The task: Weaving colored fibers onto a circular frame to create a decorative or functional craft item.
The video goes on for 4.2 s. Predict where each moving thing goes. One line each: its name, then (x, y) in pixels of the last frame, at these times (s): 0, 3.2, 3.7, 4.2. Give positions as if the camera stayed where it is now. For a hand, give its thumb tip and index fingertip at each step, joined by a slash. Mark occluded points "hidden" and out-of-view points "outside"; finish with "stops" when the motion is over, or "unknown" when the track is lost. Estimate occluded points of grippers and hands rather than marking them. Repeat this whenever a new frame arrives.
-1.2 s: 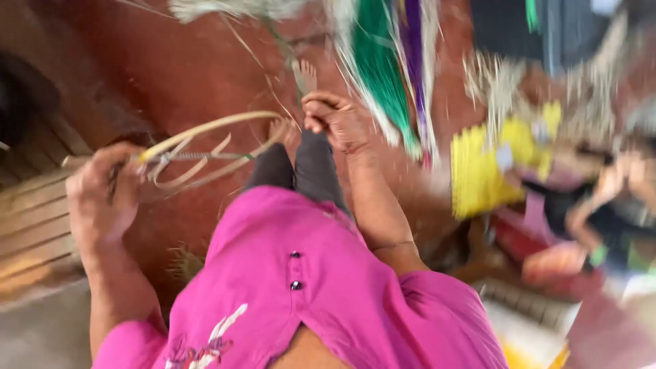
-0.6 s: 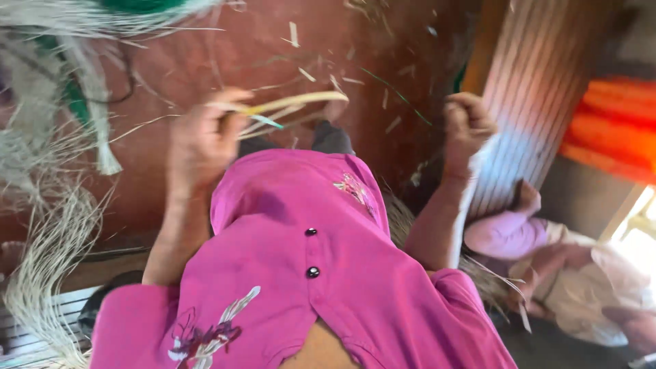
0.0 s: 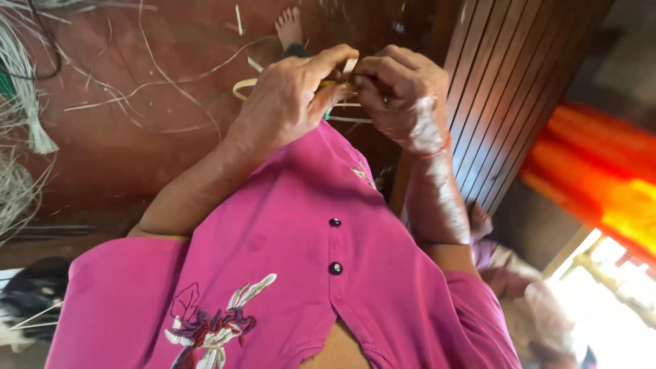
circular bamboo hoop frame with striped crossbar: (330, 94) (453, 91) stops
left hand: (356, 86)/(351, 64) (432, 91)/(428, 87) unknown
right hand: (360, 73)/(354, 70) (441, 69)/(444, 69) (449, 48)/(439, 43) (436, 72)/(439, 72)

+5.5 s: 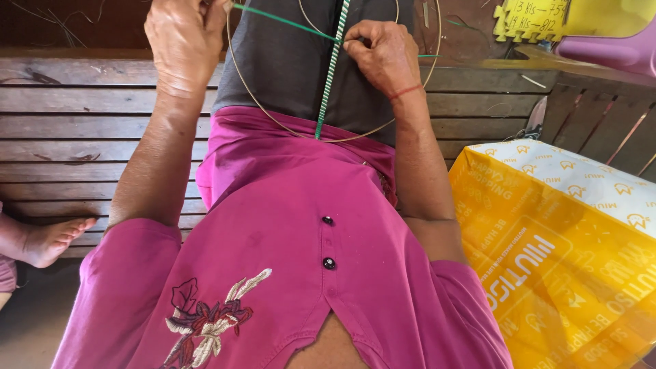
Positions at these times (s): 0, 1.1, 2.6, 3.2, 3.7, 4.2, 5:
circular bamboo hoop frame with striped crossbar: (336, 46) (337, 49) (338, 59) (356, 30) outside outside (322, 5)
thin green fiber strand: (313, 32) (377, 56) (379, 56) (294, 7) outside (290, 100) (303, 64)
left hand: outside/(200, 14) (328, 38)/(321, 40) (326, 35)/(315, 42) (237, 16)/outside outside outside (254, 38)/outside
right hand: (349, 45)/(346, 45) (428, 74)/(425, 76) (427, 76)/(424, 78) (372, 79)/(363, 75) (356, 66)/(352, 46) (357, 116)/(352, 113) (351, 91)/(361, 84)

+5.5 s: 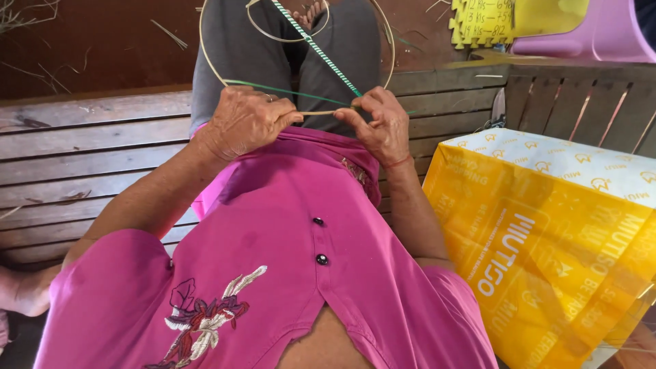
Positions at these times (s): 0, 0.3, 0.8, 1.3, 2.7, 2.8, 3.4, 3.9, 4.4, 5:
circular bamboo hoop frame with striped crossbar: (305, 38) (310, 33) (308, 26) outside (318, 25) (321, 22) (297, 40) (321, 29) (318, 31) (309, 15)
thin green fiber strand: (302, 94) (302, 91) (400, 34) (443, 14) outside outside (411, 8) (251, 42) (280, 36) (305, 46)
left hand: (298, 115)/(284, 117) (298, 111)/(285, 111) (269, 100)/(262, 105) (257, 61)/(231, 26) (262, 98)/(259, 78) (253, 91)/(257, 77) (238, 100)/(243, 102) (287, 108)/(291, 97) (280, 94)/(276, 94) (264, 77)/(258, 43)
right hand: (336, 110)/(350, 109) (336, 110)/(349, 102) (380, 49)/(391, 30) (372, 43)/(388, 28) outside outside outside/(436, 24) (304, 97)/(301, 100) (320, 95)/(319, 93) (360, 82)/(361, 78)

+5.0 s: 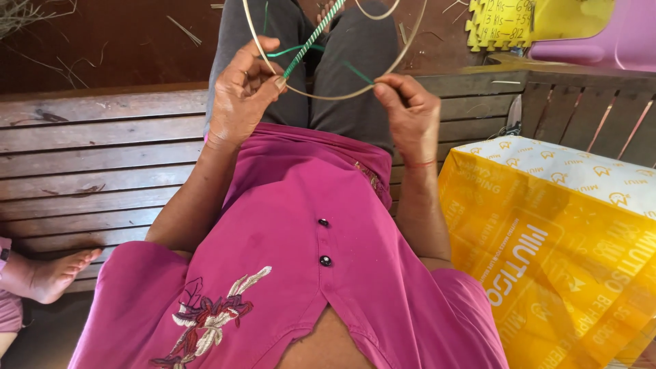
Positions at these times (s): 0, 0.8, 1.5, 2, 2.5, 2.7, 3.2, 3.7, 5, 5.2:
circular bamboo hoop frame with striped crossbar: (328, 18) (344, 22) (366, 35) (379, 37) (371, 25) (359, 17) (336, 14) (325, 13) outside outside
thin green fiber strand: (323, 49) (369, 75) (320, 93) (313, 87) (274, 65) (307, 94) (305, 93) (312, 98) (275, 73) (264, 76)
left hand: (281, 79)/(276, 46) (305, 88)/(298, 81) (315, 98)/(323, 84) (311, 95)/(317, 80) (222, 41)/(213, 0) (293, 84)/(297, 70) (296, 93)/(301, 93) (300, 96)/(305, 92) (272, 79)/(270, 73) (251, 72)/(250, 71)
right hand: (377, 87)/(377, 83) (388, 89)/(382, 102) (327, 95)/(328, 110) (323, 92)/(326, 96) (323, 87)/(328, 94) (314, 82)/(316, 90) (309, 92)/(305, 89) (319, 94)/(319, 100) (283, 78)/(276, 78) (272, 85)/(273, 80)

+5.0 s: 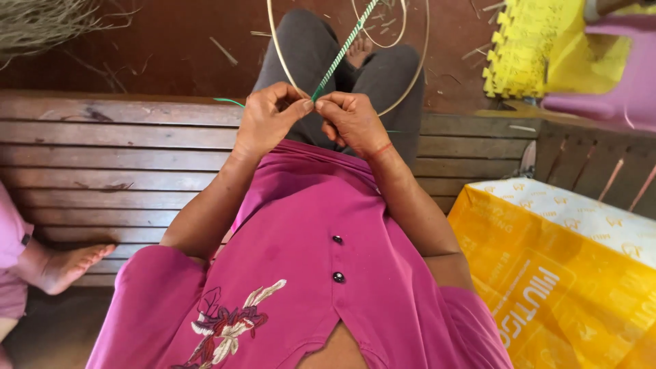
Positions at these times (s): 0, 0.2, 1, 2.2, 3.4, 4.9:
circular bamboo hoop frame with striped crossbar: (354, 34) (338, 32) (326, 49) (338, 57) (356, 47) (380, 57)
thin green fiber strand: (314, 100) (303, 101) (290, 106) (307, 121) (323, 100) (351, 66)
left hand: (311, 105)/(310, 100) (291, 97)/(290, 96) (284, 109)/(273, 114) (302, 113)/(304, 119) (314, 104)/(317, 105) (301, 112)/(302, 112)
right hand: (320, 105)/(313, 105) (310, 110)/(310, 106) (316, 91)/(312, 99) (313, 112)/(311, 113) (327, 88)/(323, 91) (415, 28)/(434, 11)

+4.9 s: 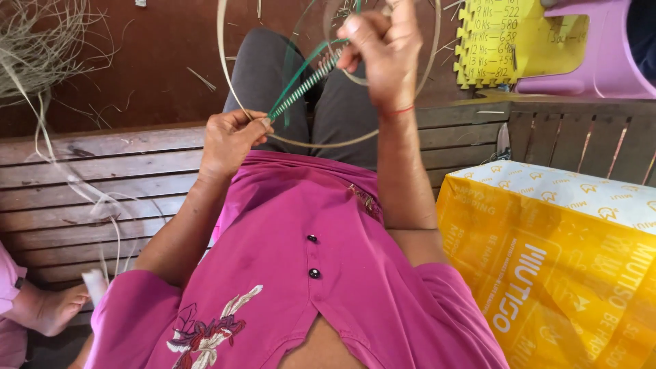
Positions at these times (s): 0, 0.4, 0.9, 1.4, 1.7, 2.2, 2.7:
circular bamboo hoop frame with striped crossbar: (333, 56) (308, 24) (287, 1) outside (232, 2) outside (278, 4)
thin green fiber strand: (302, 67) (307, 20) (267, 53) (281, 34) (313, 59) (327, 63) (327, 67)
left hand: (266, 118)/(268, 118) (261, 99)/(264, 99) (261, 84)/(263, 80) (274, 58)/(279, 51) (257, 50)/(263, 43) (289, 50)/(297, 40) (292, 55)/(299, 50)
right hand: (350, 21)/(366, 4) (318, 81)/(312, 73) (422, 13)/(421, 20) (298, 70)/(292, 61) (400, 52)/(397, 48) (304, 78)/(308, 64) (312, 68)/(311, 65)

